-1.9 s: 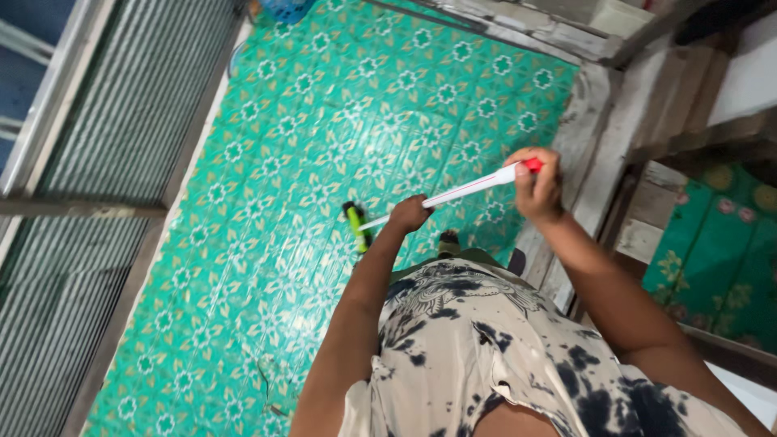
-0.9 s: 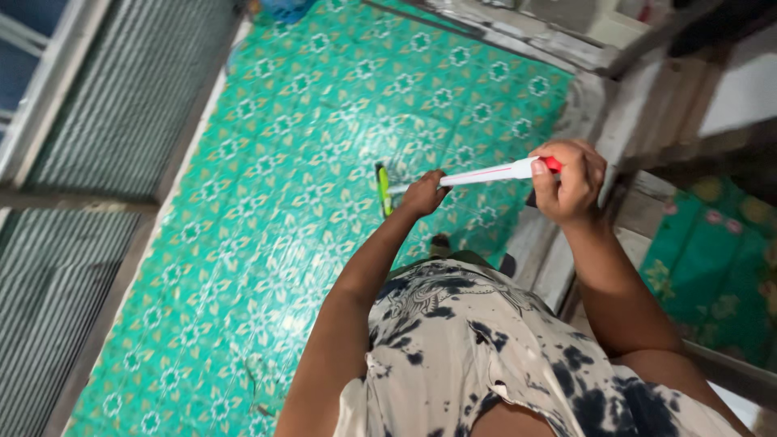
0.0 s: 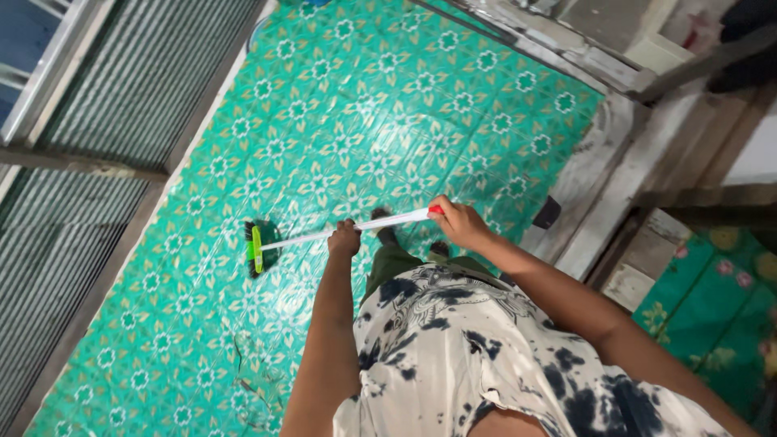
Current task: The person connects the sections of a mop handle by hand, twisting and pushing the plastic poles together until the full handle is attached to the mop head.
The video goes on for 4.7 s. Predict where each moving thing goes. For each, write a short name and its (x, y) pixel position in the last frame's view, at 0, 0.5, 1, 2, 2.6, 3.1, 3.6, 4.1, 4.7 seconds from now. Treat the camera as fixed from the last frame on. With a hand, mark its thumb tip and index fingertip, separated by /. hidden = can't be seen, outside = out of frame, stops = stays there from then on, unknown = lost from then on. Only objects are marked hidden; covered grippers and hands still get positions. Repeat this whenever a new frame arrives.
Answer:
broom with white handle, red tip and green head: (362, 226) (387, 141) (392, 130) (355, 128) (414, 157) (450, 174) (453, 166) (467, 132) (464, 152)
left hand: (361, 227)/(352, 220) (393, 155)/(387, 150) (399, 141)/(395, 135) (199, 72)/(240, 111) outside outside outside/(233, 13) (218, 64)/(255, 74) (273, 54)/(303, 79)
right hand: (430, 213)/(434, 204) (452, 93)/(459, 83) (406, 117)/(413, 111) (373, 147)/(376, 146) (409, 167)/(411, 167) (402, 177)/(409, 178) (413, 177)/(412, 177) (424, 156)/(425, 154) (418, 171)/(423, 170)

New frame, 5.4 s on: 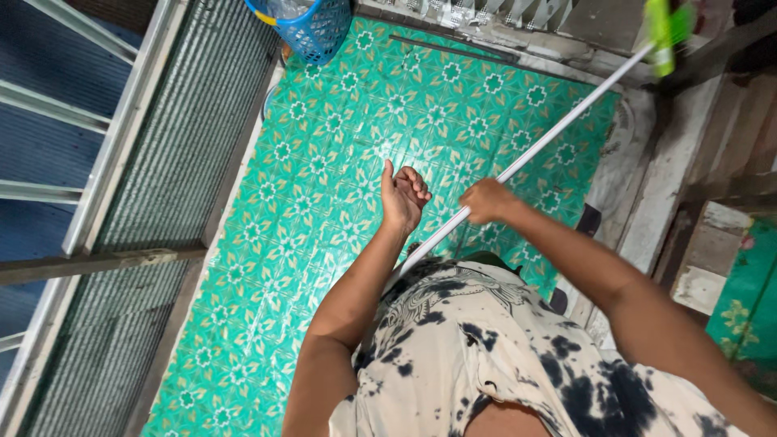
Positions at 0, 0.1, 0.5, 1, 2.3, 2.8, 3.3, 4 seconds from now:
broom with white handle, red tip and green head: (510, 171) (506, 175) (491, 188) (485, 191) (390, 219) (500, 185) (426, 242) (442, 236)
left hand: (385, 162)/(410, 181) (382, 163)/(408, 181) (378, 165)/(404, 182) (369, 161)/(397, 173) (345, 235)/(347, 253) (421, 201)/(430, 226) (389, 266)/(402, 288) (391, 280)/(401, 296)
right hand: (476, 213)/(474, 207) (473, 215)/(472, 209) (468, 225)/(463, 221) (442, 216)/(444, 213) (391, 229)/(398, 224) (499, 192)/(508, 176) (425, 246)/(425, 235) (447, 230)/(448, 219)

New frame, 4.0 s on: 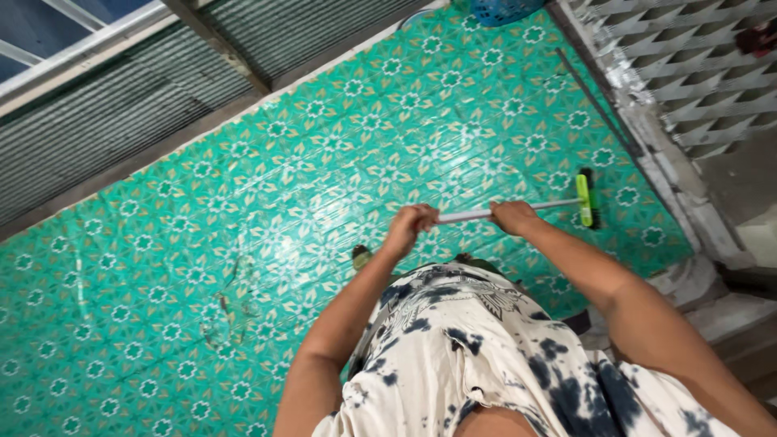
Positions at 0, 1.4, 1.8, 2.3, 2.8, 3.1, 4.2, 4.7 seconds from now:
broom with white handle, red tip and green head: (486, 214) (479, 221) (363, 206) (324, 197) (439, 283) (424, 280) (458, 224) (445, 153)
left hand: (425, 209)/(421, 228) (434, 184)/(420, 207) (320, 194)/(312, 217) (221, 184)/(232, 194) (401, 249)/(380, 265) (391, 279)/(368, 287) (423, 173)/(402, 190) (402, 37)/(380, 69)
right hand: (487, 217)/(494, 210) (476, 228)/(481, 217) (374, 217)/(377, 209) (349, 214)/(352, 206) (443, 284)/(454, 279) (425, 279)/(433, 276) (452, 236)/(460, 234) (437, 179)/(446, 179)

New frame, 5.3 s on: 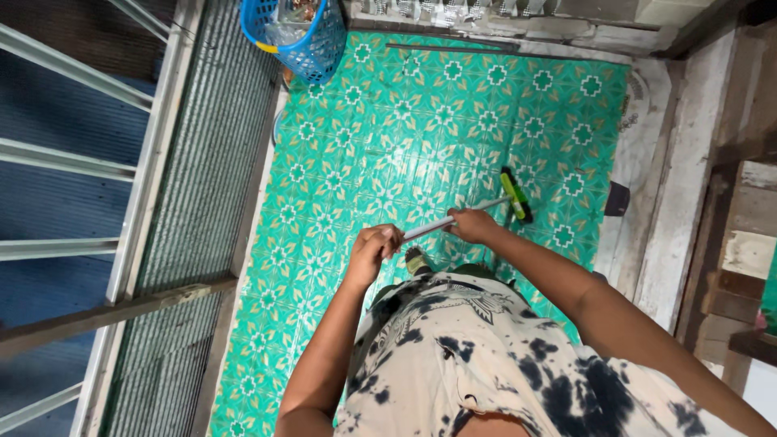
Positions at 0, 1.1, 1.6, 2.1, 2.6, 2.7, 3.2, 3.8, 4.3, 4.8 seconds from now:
broom with white handle, red tip and green head: (444, 222) (512, 256) (477, 302) (392, 416) outside outside (595, 389) (535, 435) outside outside
left hand: (388, 231)/(384, 257) (481, 292)/(485, 313) (446, 348)/(449, 367) outside outside outside outside outside outside outside
right hand: (445, 230)/(452, 219) (509, 257)/(505, 238) (480, 296)/(477, 277) (401, 395)/(397, 375) (428, 420)/(424, 400) (454, 408)/(451, 387) (588, 382)/(576, 349) (535, 416)/(521, 386) outside outside

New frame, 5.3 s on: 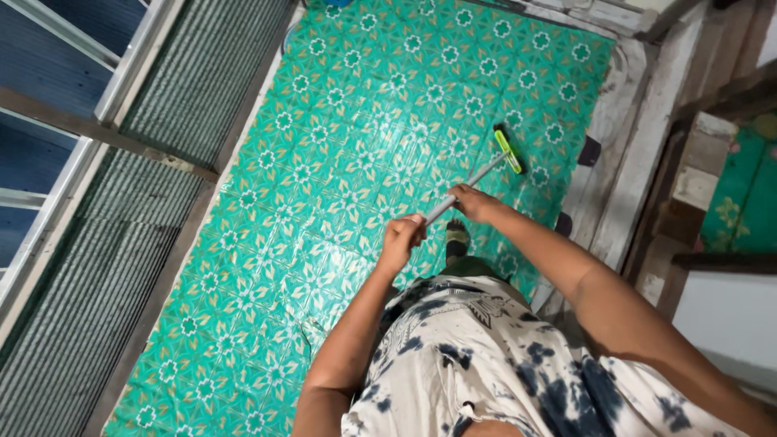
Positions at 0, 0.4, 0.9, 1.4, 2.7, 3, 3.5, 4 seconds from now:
broom with white handle, red tip and green head: (448, 202) (440, 189) (336, 266) (342, 249) (278, 332) (314, 283) (410, 198) (336, 280)
left hand: (415, 215)/(414, 243) (406, 188)/(409, 218) (271, 291)/(287, 320) (267, 288)/(282, 306) (199, 429)/(233, 417) (223, 361)/(261, 360) (387, 207)/(396, 231) (231, 326)/(275, 311)
right hand: (451, 205)/(446, 191) (442, 196)/(440, 189) (349, 268)/(347, 258) (360, 249)/(357, 236) (305, 327)/(300, 317) (338, 280)/(335, 270) (415, 207)/(409, 192) (338, 291)/(340, 273)

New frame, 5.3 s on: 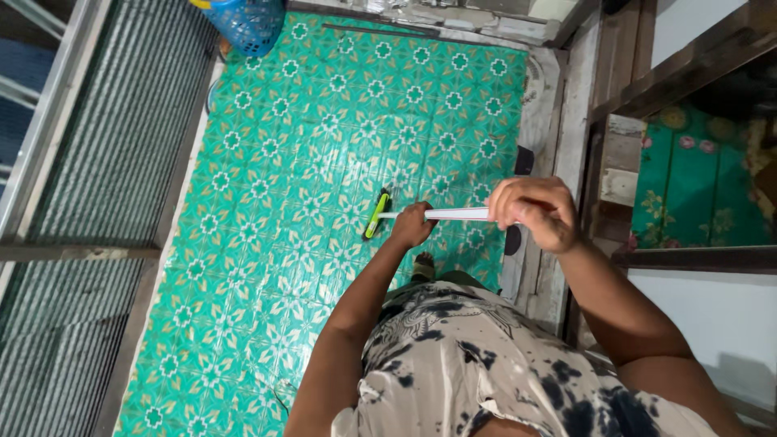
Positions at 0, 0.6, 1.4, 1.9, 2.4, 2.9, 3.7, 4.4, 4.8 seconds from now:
broom with white handle, red tip and green head: (435, 215) (382, 216) (408, 80) (369, 77) outside (383, 41) (372, 41) (359, 64) (415, 32)
left hand: (434, 218)/(430, 212) (376, 227)/(373, 224) (413, 115)/(405, 116) (374, 111)/(368, 113) (445, 14)/(440, 15) (389, 77)/(381, 80) (386, 35)/(380, 43) outside/(307, 30) outside/(344, 15)
right hand: (515, 204)/(511, 222) (460, 163)/(460, 187) outside/(467, 18) outside/(429, 24) outside outside outside/(437, 2) (372, 103)/(370, 101) (426, 72)/(426, 72)

